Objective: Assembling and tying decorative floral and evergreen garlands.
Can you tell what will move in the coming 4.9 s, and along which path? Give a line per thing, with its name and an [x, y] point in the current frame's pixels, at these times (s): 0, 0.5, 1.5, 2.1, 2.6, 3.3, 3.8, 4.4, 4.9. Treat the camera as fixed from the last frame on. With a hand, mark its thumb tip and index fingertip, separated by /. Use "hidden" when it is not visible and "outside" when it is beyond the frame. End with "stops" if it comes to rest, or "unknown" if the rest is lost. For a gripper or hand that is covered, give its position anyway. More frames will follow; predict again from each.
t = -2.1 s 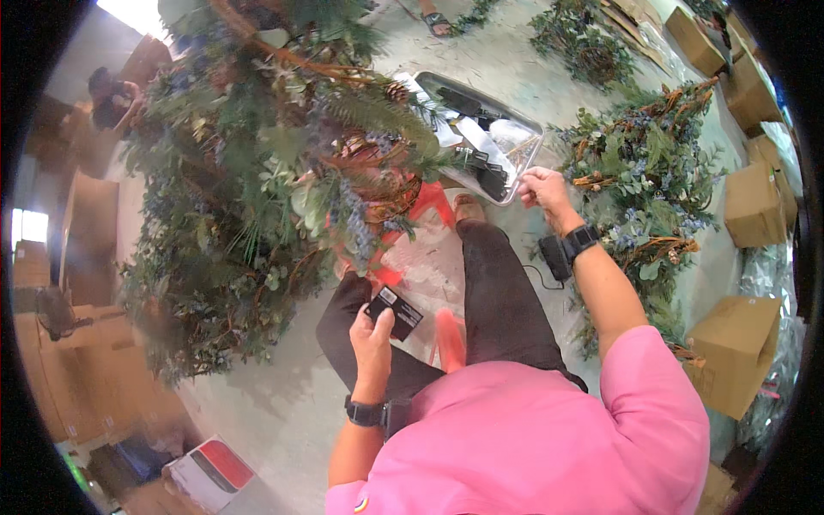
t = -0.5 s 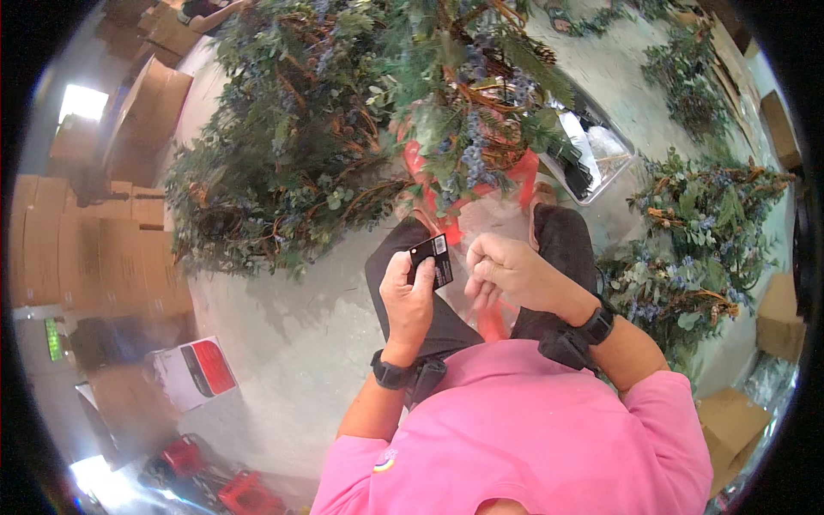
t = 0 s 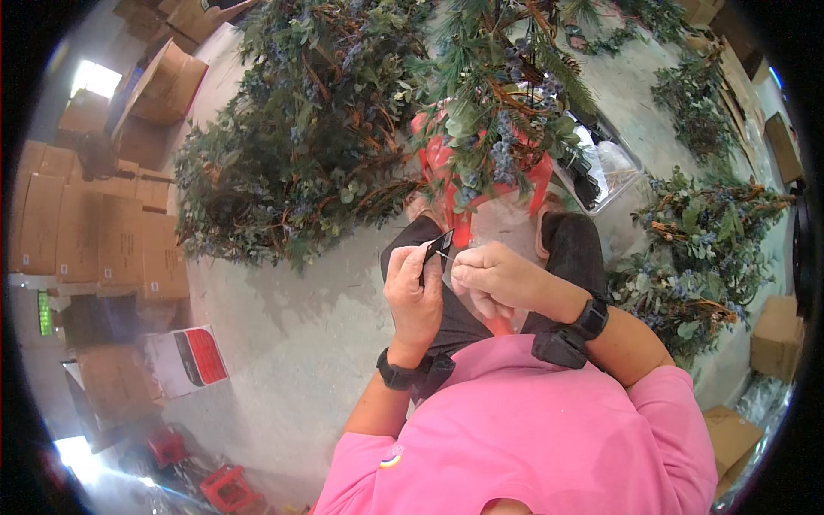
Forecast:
black printed hang tag: [439, 247] hidden hidden hidden [487, 235] [593, 99] [588, 95] [584, 91] hidden
thin clear plastic tag fastener: [444, 255] [460, 254] hidden [465, 232] [484, 210] [567, 94] hidden hidden hidden
left hand: [436, 260]/[433, 244] [451, 283]/[459, 249] [458, 258]/[451, 262] [455, 235]/[457, 238] [475, 202]/[475, 204] [559, 95]/[557, 101] [569, 71]/[564, 65] [525, 17]/[518, 7] [528, 23]/[524, 9]
right hand: [460, 273]/[469, 293] [464, 269]/[472, 289] [458, 246]/[461, 245] [478, 239]/[476, 240] [490, 223]/[486, 231] [605, 126]/[608, 133] [590, 109]/[595, 119] [577, 48]/[576, 60] [543, 23]/[541, 32]

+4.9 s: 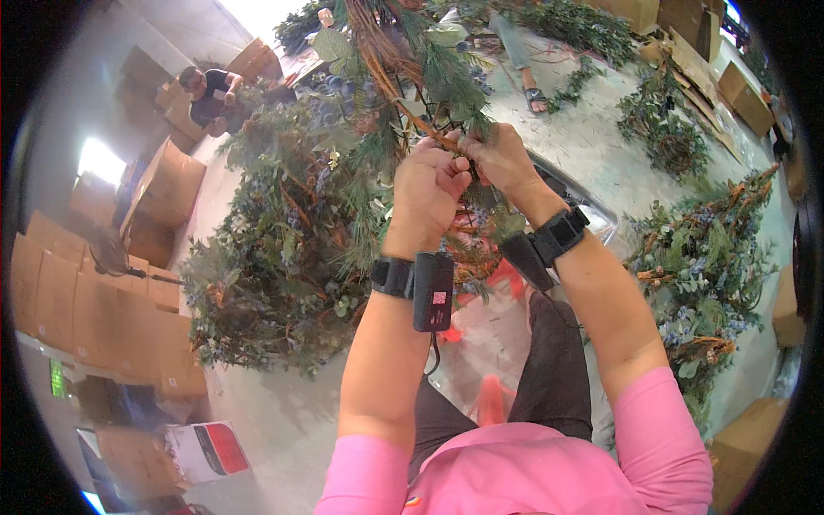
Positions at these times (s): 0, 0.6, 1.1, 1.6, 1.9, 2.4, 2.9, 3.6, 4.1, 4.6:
left hand: [443, 153]/[439, 137] [455, 154]/[448, 122] [448, 163]/[441, 139] [458, 173]/[448, 151] [467, 170]/[458, 151] [471, 157]/[463, 152] [436, 156]/[434, 155] [452, 145]/[451, 149] [454, 149]/[455, 147] [454, 139]/[456, 143]
right hand: [462, 143]/[464, 151] [464, 133]/[457, 131] [449, 134]/[442, 127] [462, 142]/[466, 151] [474, 149]/[476, 152] [474, 149]/[478, 152] [455, 138]/[452, 139] [456, 130]/[458, 126] [475, 134]/[467, 119] [473, 131]/[473, 123]

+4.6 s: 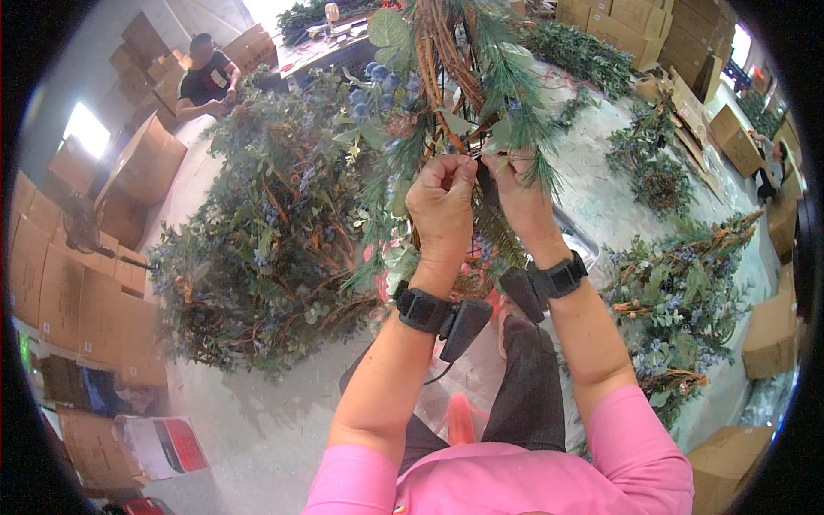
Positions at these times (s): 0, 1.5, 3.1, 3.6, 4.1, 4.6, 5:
right hand: [488, 155]/[488, 146] [483, 169]/[481, 151] [491, 162]/[486, 140] [487, 166]/[480, 147] [482, 161]/[474, 149] [484, 169]/[476, 160] [481, 167]/[476, 158]

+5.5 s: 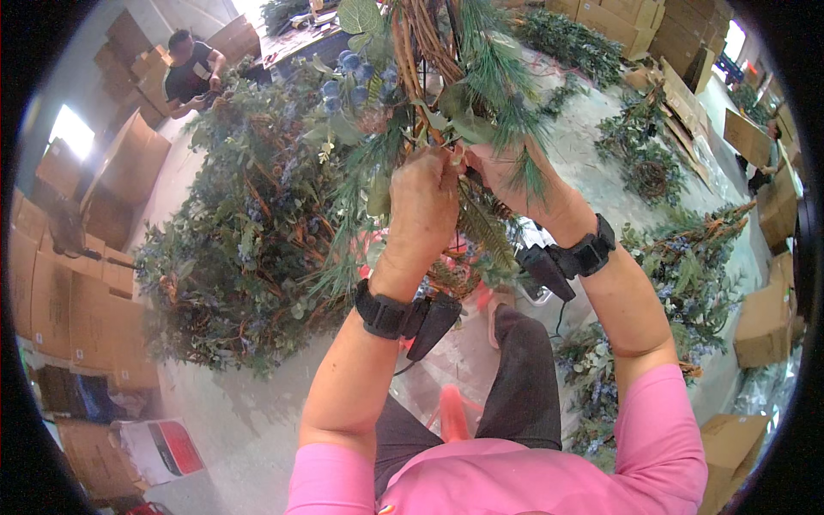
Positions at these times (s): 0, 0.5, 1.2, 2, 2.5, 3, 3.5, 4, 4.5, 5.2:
black printed hang tag: [474, 179] [485, 194] [482, 189] hidden hidden hidden [508, 202] [537, 242] [537, 242] hidden
cone-shaped twig tree with greenery and blue berries: [433, 133] [433, 133] [433, 133] [433, 133] [433, 133] [433, 133] [433, 133] [433, 133] [444, 165] [475, 140]
left hand: [443, 166]/[449, 159] [445, 161]/[444, 160] [455, 164]/[454, 167] [453, 162]/[454, 163] [458, 160]/[461, 167] [463, 166]/[464, 172] [453, 185]/[450, 183] [375, 237]/[352, 214] [365, 244]/[347, 211] [431, 225]/[411, 204]
right hand: [468, 152]/[455, 145] [466, 167]/[457, 158] [469, 173]/[459, 165] [463, 158]/[456, 160] [465, 159]/[457, 162] [478, 158]/[469, 167] [505, 172]/[490, 168] [527, 189]/[526, 179] [517, 197]/[538, 157] outside

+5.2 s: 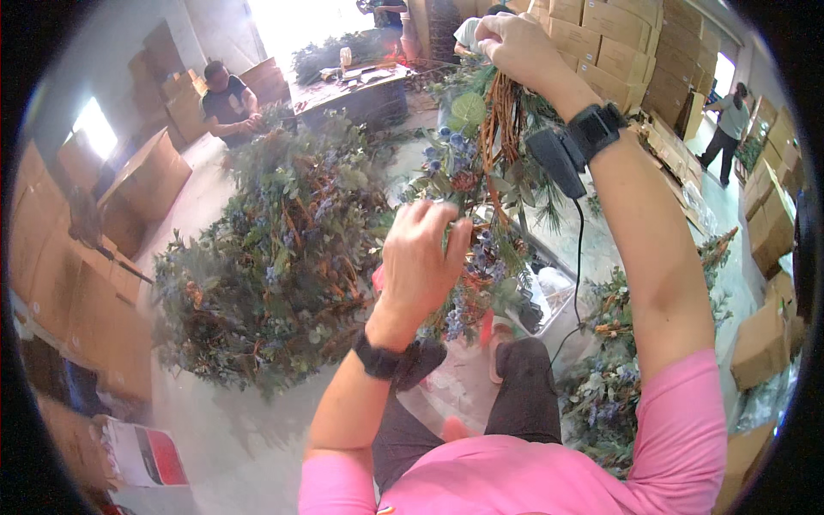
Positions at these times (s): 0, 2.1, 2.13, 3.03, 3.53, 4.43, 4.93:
cone-shaped twig tree with greenery and blue berries: [487, 180] [470, 204] [470, 206] [455, 214] [460, 211] [408, 221] [427, 232]
left hand: [463, 224]/[450, 213] [458, 138]/[462, 148] [451, 141]/[458, 151] [507, 260]/[517, 266] [546, 295]/[538, 302] [335, 50]/[326, 36] [304, 68]/[289, 51]
right hand: [482, 38]/[481, 36] [456, 46]/[462, 51] [455, 45]/[461, 50] [436, 49]/[443, 52] [443, 51]/[451, 54] [503, 130]/[492, 122] [400, 273]/[394, 253]

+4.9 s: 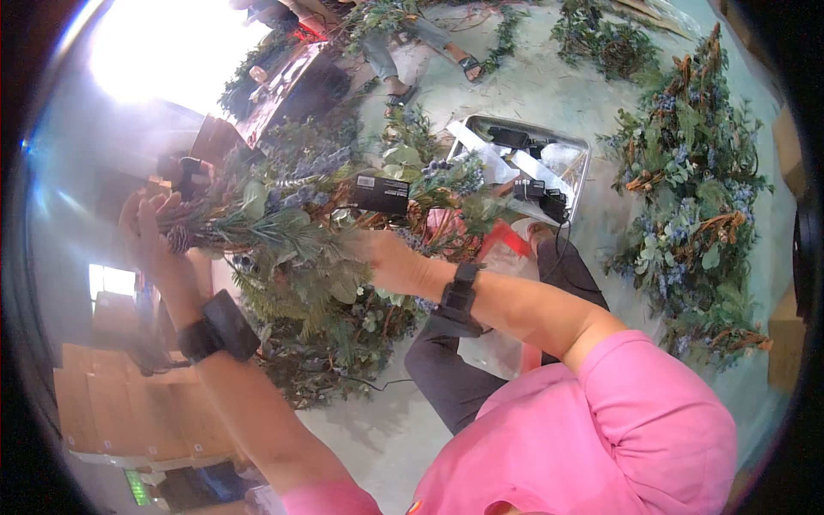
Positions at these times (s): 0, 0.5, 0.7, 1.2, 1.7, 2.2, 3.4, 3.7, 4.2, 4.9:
black printed hang tag: [379, 194] [372, 233] [370, 252] [371, 262] [372, 275] [374, 294] [372, 297] [376, 316] [380, 312] [380, 321]
cone-shaped twig tree with greenery and blue berries: [345, 219] [328, 263] [322, 275] [287, 321] [268, 344] [309, 332] [343, 280] [354, 273] [361, 271] [350, 276]
left hand: [150, 202]/[140, 192] [146, 294]/[150, 280] [149, 321]/[147, 306] [158, 356]/[145, 341] [164, 372]/[149, 359] [163, 385]/[146, 367] [149, 340]/[163, 313] [153, 332]/[168, 312] [152, 328]/[166, 308] [152, 347]/[162, 322]
right hand: [349, 266]/[332, 253] [410, 267]/[404, 264] [407, 221]/[402, 217] [282, 295]/[266, 283] [258, 333]/[260, 311] [232, 283]/[252, 259] [415, 301]/[410, 292] [460, 263]/[455, 257] [447, 204]/[447, 203] [442, 219]/[444, 216]

